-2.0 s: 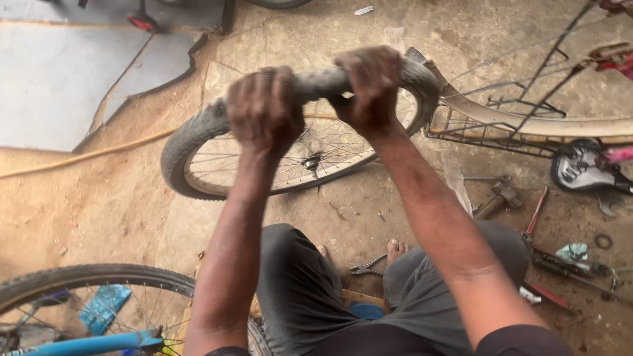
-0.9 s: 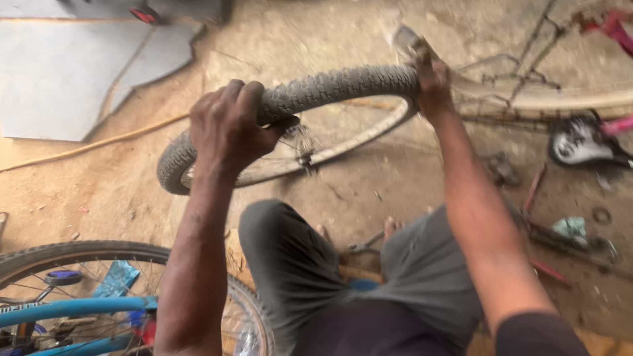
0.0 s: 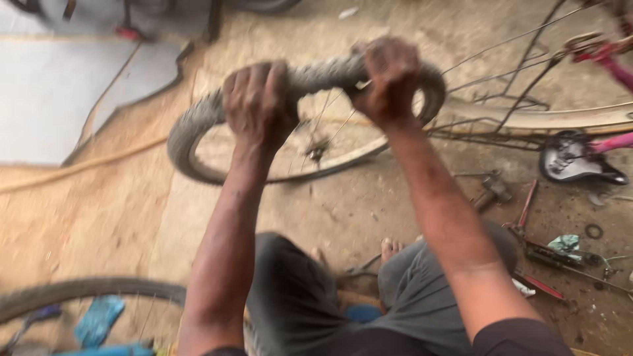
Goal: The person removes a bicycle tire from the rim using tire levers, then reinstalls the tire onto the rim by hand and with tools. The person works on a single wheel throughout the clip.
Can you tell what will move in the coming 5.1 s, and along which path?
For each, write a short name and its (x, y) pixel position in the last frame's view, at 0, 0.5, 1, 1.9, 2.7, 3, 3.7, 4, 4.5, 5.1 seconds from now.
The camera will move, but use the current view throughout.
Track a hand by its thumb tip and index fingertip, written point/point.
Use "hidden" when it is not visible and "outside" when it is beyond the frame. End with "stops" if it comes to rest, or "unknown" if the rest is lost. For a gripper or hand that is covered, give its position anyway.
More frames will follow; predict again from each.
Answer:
bicycle wheel with knobby gray tire: (307, 127) (302, 139) (316, 162) (358, 167) (363, 142) (308, 128) (339, 212) (339, 212) (339, 212) hidden
left hand: (286, 67)/(280, 66) (319, 106)/(275, 101) (293, 141)/(248, 105) (380, 121)/(337, 96) (339, 72)/(298, 69) (254, 74)/(223, 65) (228, 174)/(227, 177) (231, 181)/(232, 178) (616, 237)/(631, 224) outside
right hand: (325, 75)/(353, 43) (338, 86)/(364, 75) (370, 122)/(386, 80) (388, 125)/(406, 93) (437, 101)/(453, 79) (477, 101)/(499, 86) (504, 176)/(530, 151) (514, 202)/(544, 177) (630, 209)/outside outside

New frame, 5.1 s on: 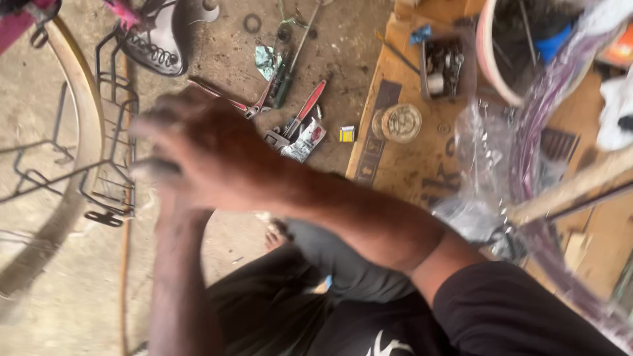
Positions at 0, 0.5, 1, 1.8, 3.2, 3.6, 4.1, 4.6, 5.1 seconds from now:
left hand: (224, 141)/(215, 123) (348, 58)/(346, 25) (384, 76)/(373, 39) (514, 129)/(518, 108) (575, 327)/(589, 301) outside/(608, 354) (543, 328)/(553, 320) (577, 310)/(579, 304) outside/(630, 233)
right hand: (138, 178)/(141, 139) (297, 87)/(316, 58) (367, 60)/(391, 26) (541, 72)/(553, 66) (431, 335)/(430, 334) (484, 353)/outside (444, 299)/(450, 302) (435, 293)/(438, 287) (476, 271)/(479, 266)

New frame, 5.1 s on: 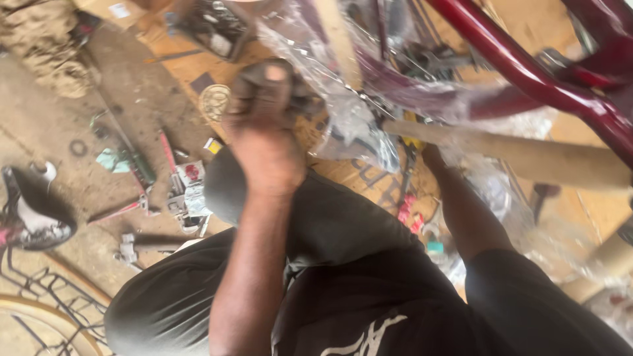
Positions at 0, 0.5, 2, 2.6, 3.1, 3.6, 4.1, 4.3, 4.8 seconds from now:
green-handled screwdriver: hidden (368, 146) (71, 219) outside (74, 352) outside outside outside (255, 329)
green-handled screwdriver: hidden hidden hidden (15, 276) outside outside outside outside (248, 293)
left hand: (275, 67)/(282, 70) (212, 101)/(212, 98) (89, 218)/(94, 218) outside outside/(91, 345) outside outside outside (240, 345)/(242, 336)
right hand: (428, 134)/(428, 126) (338, 164)/(338, 160) outside outside outside outside outside outside (252, 313)/(247, 305)

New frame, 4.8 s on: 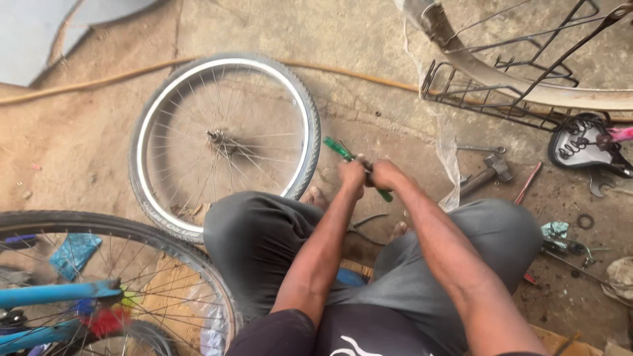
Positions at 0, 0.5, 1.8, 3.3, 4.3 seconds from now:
bicycle wheel with knobby gray tire: (224, 144) (224, 144) (162, 92) (252, 62) (263, 83)
green-handled screwdriver: (349, 156) (347, 147) (349, 142) stops
green-handled screwdriver: (378, 186) (369, 156) (358, 179) stops
flat metal tire lever: hidden hidden (355, 122) (320, 125) (275, 66)
left hand: (363, 150)/(363, 155) (375, 153)/(370, 163) (132, 72)/(115, 66) (180, 44)/(148, 24) (200, 88)/(174, 58)
right hand: (366, 176)/(372, 175) (378, 162)/(383, 158) (361, 127)/(355, 121) (325, 130)/(320, 123) (298, 72)/(286, 59)

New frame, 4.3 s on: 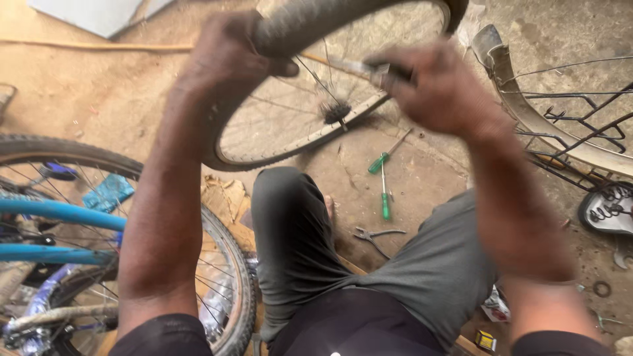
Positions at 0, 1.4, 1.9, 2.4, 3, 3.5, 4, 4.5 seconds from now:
bicycle wheel with knobby gray tire: (326, 84) (325, 95) (306, 100) (290, 85) (291, 92) (309, 94) (351, 104) (371, 114)
green-handled screwdriver: (389, 152) (389, 152) (389, 152) (389, 152) (397, 141) (422, 164) stops
green-handled screwdriver: (384, 188) (384, 188) (384, 188) (384, 188) (384, 188) (373, 184) (521, 193) (613, 179)
flat metal tire lever: (361, 67) (325, 89) (315, 73) (305, 57) (307, 73) (330, 83) (363, 110) (407, 137)
left hand: (291, 73)/(275, 45) (338, 122)/(314, 110) (323, 55)/(314, 70) (320, 59)/(313, 66) (321, 69)/(320, 67) (341, 82)/(346, 69) (381, 123)/(377, 93) (434, 147)/(428, 111)
right hand: (382, 76)/(371, 64) (322, 94)/(326, 90) (376, 132)/(378, 125) (381, 200)/(388, 198) (387, 172)/(393, 164) (380, 198)/(386, 200) (549, 230)/(533, 197) (629, 221)/(628, 183)

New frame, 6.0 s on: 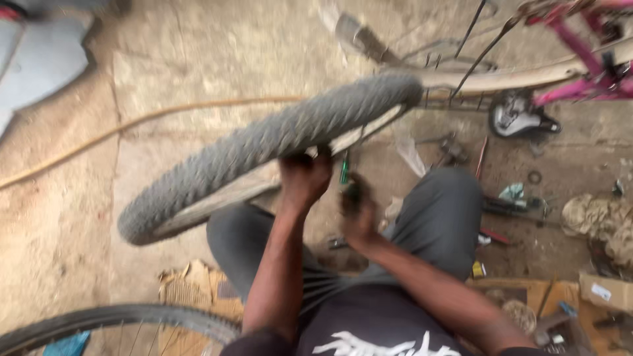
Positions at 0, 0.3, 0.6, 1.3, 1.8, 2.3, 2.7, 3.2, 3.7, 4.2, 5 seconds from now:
bicycle wheel with knobby gray tire: (272, 156) (253, 169) (250, 174) (254, 175) (256, 185) (268, 171) (259, 172) (258, 188) (258, 186) (230, 170) (234, 202)
green-handled screwdriver: (356, 176) (399, 127) (418, 104) (442, 125) (442, 134) (465, 88) (366, 161) (441, 133) (408, 163) (313, 154) (374, 113)
flat metal tire lever: hidden hidden hidden hidden hidden hidden hidden hidden hidden (233, 188) (241, 238)
left hand: (320, 141)/(316, 126) (268, 153)/(261, 142) (254, 165)/(237, 154) (288, 168)/(283, 158) (303, 181)/(301, 165) (321, 184)/(314, 169) (315, 161)/(309, 148) (303, 185)/(300, 169) (314, 185)/(309, 168) (247, 206)/(218, 190) (263, 181)/(210, 173)
right hand: (345, 192)/(348, 172) (395, 125)/(402, 122) (445, 90)/(442, 85) (497, 137)/(458, 122) (487, 143)/(460, 132) (487, 119)/(465, 106) (369, 197)/(373, 170) (494, 154)/(452, 137) (444, 200)/(434, 172) (309, 163)/(309, 154) (375, 104)/(360, 107)

